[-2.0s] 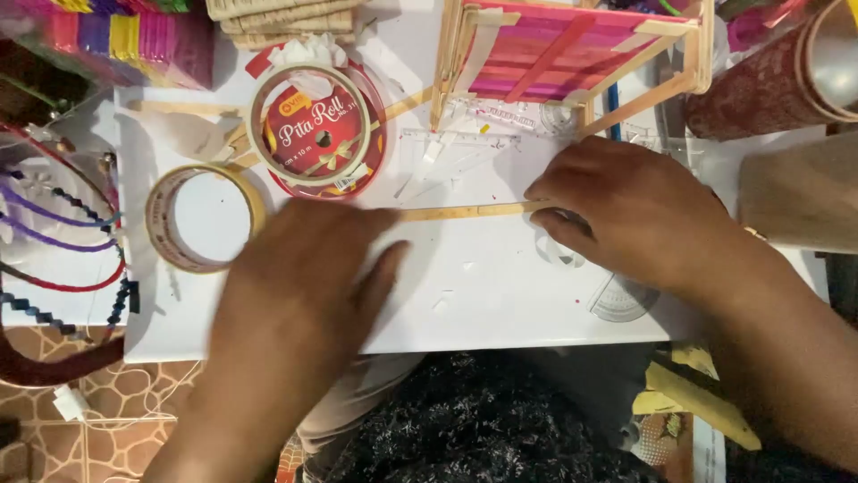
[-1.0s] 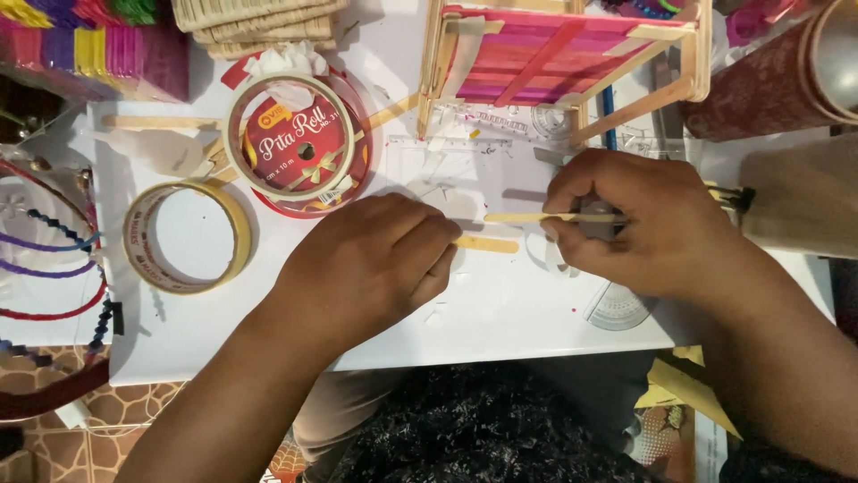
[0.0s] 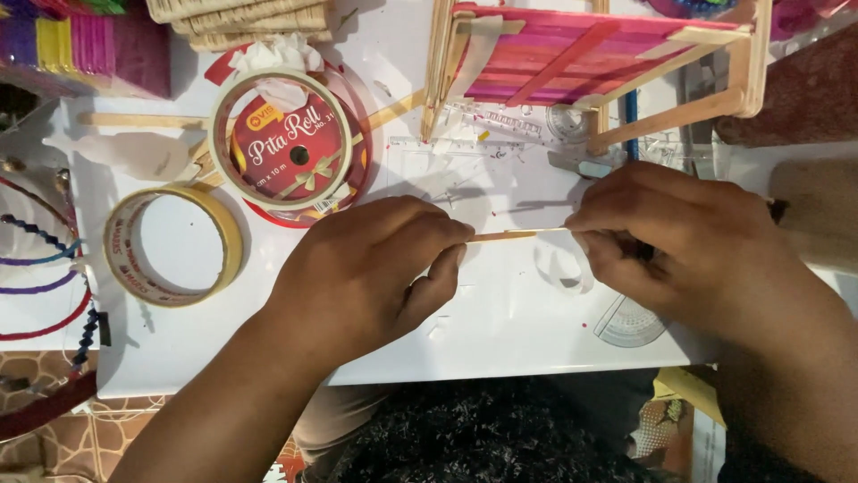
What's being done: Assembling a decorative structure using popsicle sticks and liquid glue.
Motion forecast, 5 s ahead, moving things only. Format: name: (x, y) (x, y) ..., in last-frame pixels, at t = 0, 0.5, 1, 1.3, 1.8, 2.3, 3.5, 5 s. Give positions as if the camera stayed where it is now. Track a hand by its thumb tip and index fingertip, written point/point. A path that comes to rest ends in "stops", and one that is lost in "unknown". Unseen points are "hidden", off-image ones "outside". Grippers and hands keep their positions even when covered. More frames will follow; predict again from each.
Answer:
plain wooden popsicle stick: (485, 236) (484, 235) (485, 237) (486, 237) (484, 233) (487, 239) (491, 240) (502, 252)
plain wooden popsicle stick: (556, 231) (552, 232) (535, 236) (534, 236) (525, 246) (540, 231) (524, 235) (513, 250)
left hand: (455, 246)/(464, 239) (453, 237)/(460, 237) (455, 239)/(457, 241) (449, 235)/(455, 241) (456, 232)/(459, 232) (456, 238)/(460, 242) (462, 234)/(465, 238) (492, 247)/(486, 247)
right hand: (587, 234)/(571, 226) (584, 237)/(572, 230) (575, 240)/(552, 229) (576, 235)/(553, 231) (574, 254)/(540, 238) (576, 241)/(543, 217) (543, 239)/(543, 233) (530, 233)/(530, 255)

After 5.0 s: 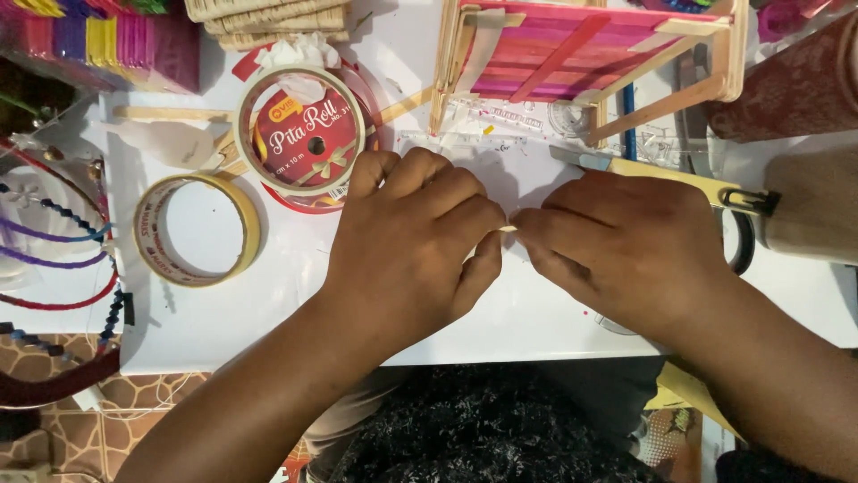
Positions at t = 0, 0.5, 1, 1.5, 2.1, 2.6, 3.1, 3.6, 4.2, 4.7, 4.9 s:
plain wooden popsicle stick: (503, 229) (505, 230) (501, 237) hidden hidden hidden hidden hidden hidden (471, 205) (472, 201)
plain wooden popsicle stick: (513, 229) (515, 230) (510, 237) hidden hidden hidden hidden hidden hidden (503, 202) (515, 198)
left hand: (493, 225)/(487, 225) (494, 222)/(493, 232) (489, 226)/(482, 238) (479, 225)/(464, 228) (470, 221)/(457, 219) (470, 220)/(454, 226) (471, 217)/(450, 231) (467, 213)/(448, 233) (470, 219)/(454, 230) (442, 170)/(443, 209) (432, 161)/(443, 200)
right hand: (529, 213)/(529, 234) (534, 216)/(525, 237) (542, 212)/(536, 250) (500, 220)/(503, 228) (490, 213)/(500, 223) (490, 216)/(496, 226) (490, 221)/(491, 226) (488, 220)/(491, 227) (487, 220)/(503, 232) (522, 211)/(510, 188) (536, 201)/(529, 193)

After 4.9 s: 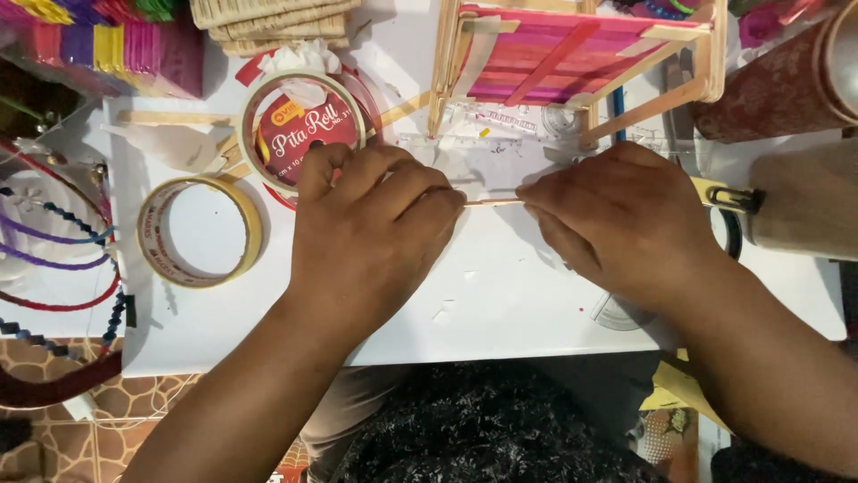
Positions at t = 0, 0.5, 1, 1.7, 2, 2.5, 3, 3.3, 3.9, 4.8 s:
plain wooden popsicle stick: (473, 204) hidden hidden (463, 199) (465, 203) (488, 216) (530, 51) outside outside (601, 19)
plain wooden popsicle stick: (513, 201) hidden hidden (537, 196) (543, 197) (563, 217) hidden hidden hidden hidden
left hand: (434, 166)/(445, 203) (467, 194)/(470, 211) (481, 202)/(482, 223) (427, 203)/(417, 198) (424, 211)/(430, 192) (450, 227)/(451, 209) (395, 73)/outside (395, 77)/(401, 13) (420, 60)/outside (441, 74)/(474, 14)
right hand: (534, 205)/(527, 196) (509, 202)/(507, 210) (510, 209)/(508, 221) (584, 195)/(580, 194) (583, 196)/(579, 194) (613, 243)/(605, 181) (635, 73)/(591, 34) (741, 34)/outside (737, 12)/outside (687, 54)/(667, 4)

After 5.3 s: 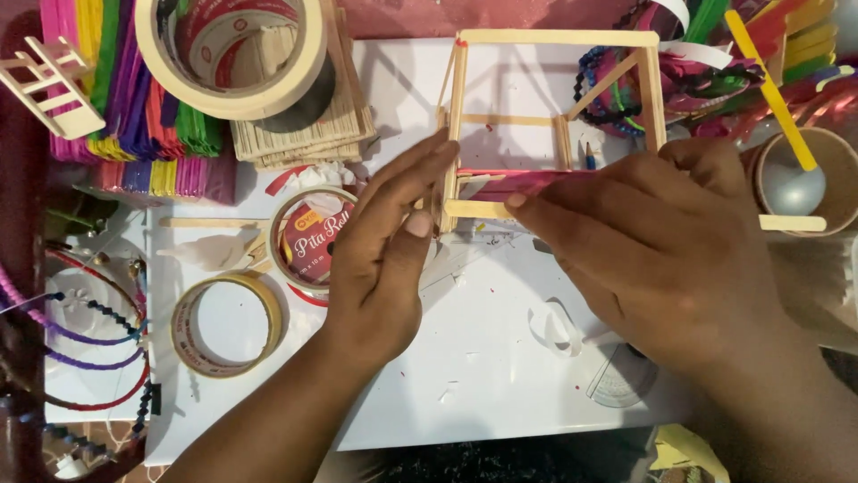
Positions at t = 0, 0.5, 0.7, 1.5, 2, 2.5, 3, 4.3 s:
plain wooden popsicle stick: (488, 209) (482, 220) (490, 219) (508, 211) (513, 207) (510, 211) (513, 210) (502, 208)
left hand: (422, 212)/(448, 154) (445, 237)/(455, 200) (448, 234)/(457, 219) (435, 222)/(450, 214) (447, 225)/(455, 211) (448, 224)/(450, 217) (443, 224)/(455, 212) (445, 222)/(442, 214)
right hand: (542, 212)/(520, 211) (531, 219)/(519, 221) (533, 230)/(527, 221) (659, 221)/(665, 201) (666, 218)/(671, 208) (658, 218)/(666, 210) (665, 222)/(671, 210) (656, 235)/(664, 206)

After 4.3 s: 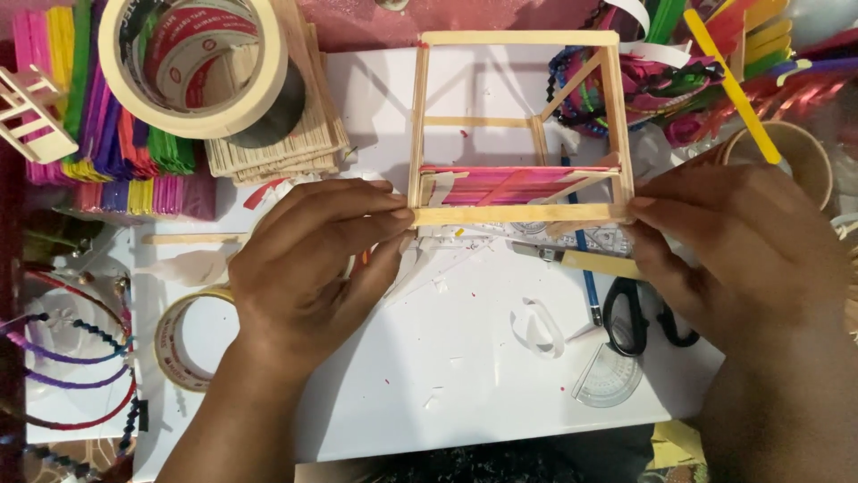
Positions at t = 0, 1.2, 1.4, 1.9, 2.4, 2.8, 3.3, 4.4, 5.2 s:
left hand: (407, 232)/(402, 224) (405, 228)/(395, 206) (404, 227)/(399, 209) (405, 231)/(405, 204) stops
right hand: (624, 235)/(629, 206) (672, 210)/(643, 200) (662, 218)/(642, 198) (659, 219)/(637, 211) (654, 218)/(643, 208) (657, 213)/(644, 210) (636, 218)/(643, 212) (627, 220)/(646, 214) (627, 223)/(641, 208)

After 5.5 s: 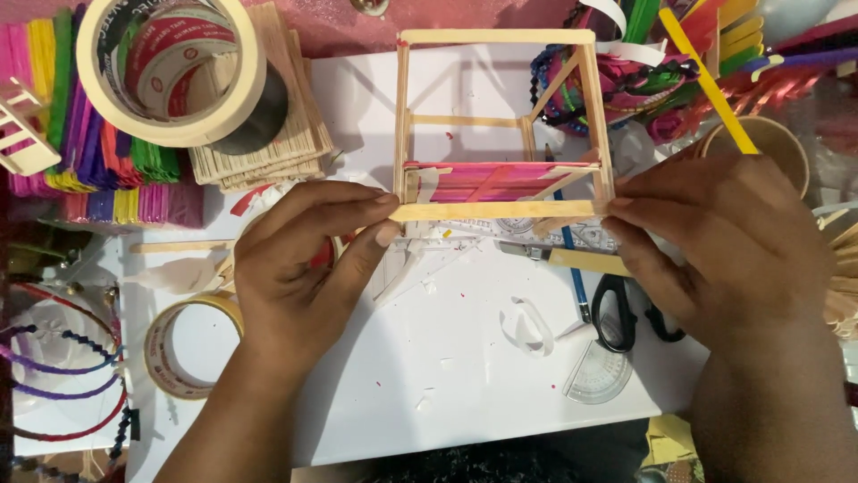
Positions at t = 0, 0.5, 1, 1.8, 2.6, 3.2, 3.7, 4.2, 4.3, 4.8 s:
right hand: (606, 221)/(619, 208) (605, 221)/(619, 208) (605, 225)/(614, 204) (600, 206)/(621, 209) (612, 199)/(617, 194) (602, 202)/(613, 197) (597, 202)/(615, 200) (597, 205)/(612, 195) (598, 205)/(612, 196) (627, 211)/(640, 189)

